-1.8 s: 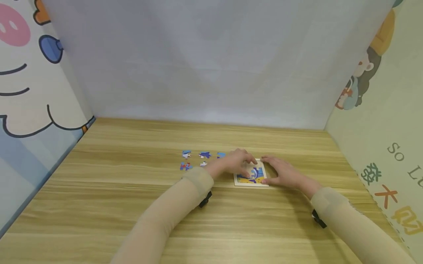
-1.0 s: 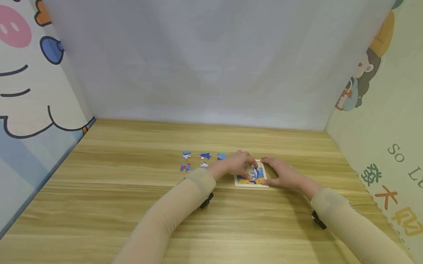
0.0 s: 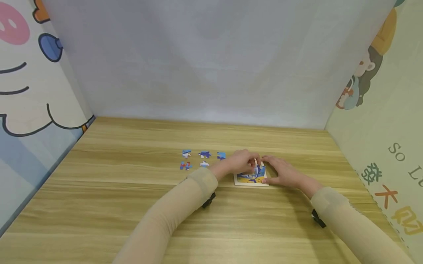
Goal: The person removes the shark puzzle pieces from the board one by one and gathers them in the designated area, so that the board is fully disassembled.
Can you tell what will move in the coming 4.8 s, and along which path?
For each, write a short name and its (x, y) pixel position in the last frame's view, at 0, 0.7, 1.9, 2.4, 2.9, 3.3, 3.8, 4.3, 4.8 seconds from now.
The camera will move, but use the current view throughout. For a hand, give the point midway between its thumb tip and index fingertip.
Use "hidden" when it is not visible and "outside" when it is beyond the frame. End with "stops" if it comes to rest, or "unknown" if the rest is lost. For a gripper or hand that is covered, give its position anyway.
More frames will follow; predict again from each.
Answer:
blue and white shark puzzle piece: (258, 169) (257, 156) (223, 160) (221, 168) stops
left hand: (252, 165) (250, 154) (218, 158) (216, 165) (222, 165) (235, 170) (236, 175) stops

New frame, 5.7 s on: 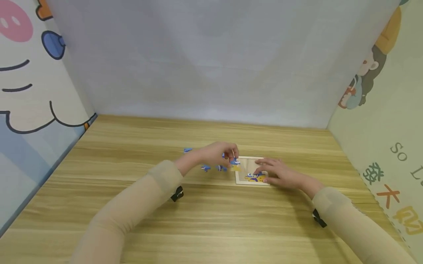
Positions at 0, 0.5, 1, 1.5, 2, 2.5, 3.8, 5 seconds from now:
blue and yellow corner puzzle piece: (235, 165) (215, 164) (192, 173) (184, 177) stops
left hand: (230, 161) (211, 160) (190, 168) (183, 172) (185, 170) (210, 157) (243, 173) (243, 173)

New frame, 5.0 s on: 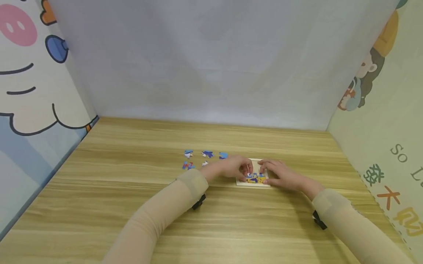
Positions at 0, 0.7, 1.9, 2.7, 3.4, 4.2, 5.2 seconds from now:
dark blue and yellow edge puzzle piece: (252, 177) (244, 164) (209, 175) (204, 182) stops
left hand: (244, 174) (236, 163) (204, 172) (199, 178) (217, 167) (248, 171) (252, 173)

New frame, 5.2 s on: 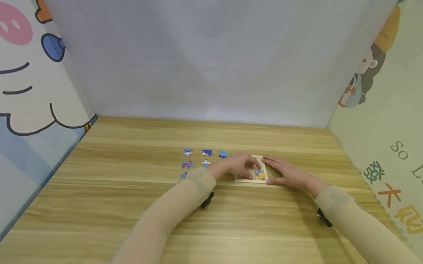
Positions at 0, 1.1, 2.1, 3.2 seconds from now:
yellow and orange corner puzzle piece: (260, 175) (255, 165) (226, 173) (222, 181)
left hand: (252, 171) (249, 161) (222, 168) (216, 170)

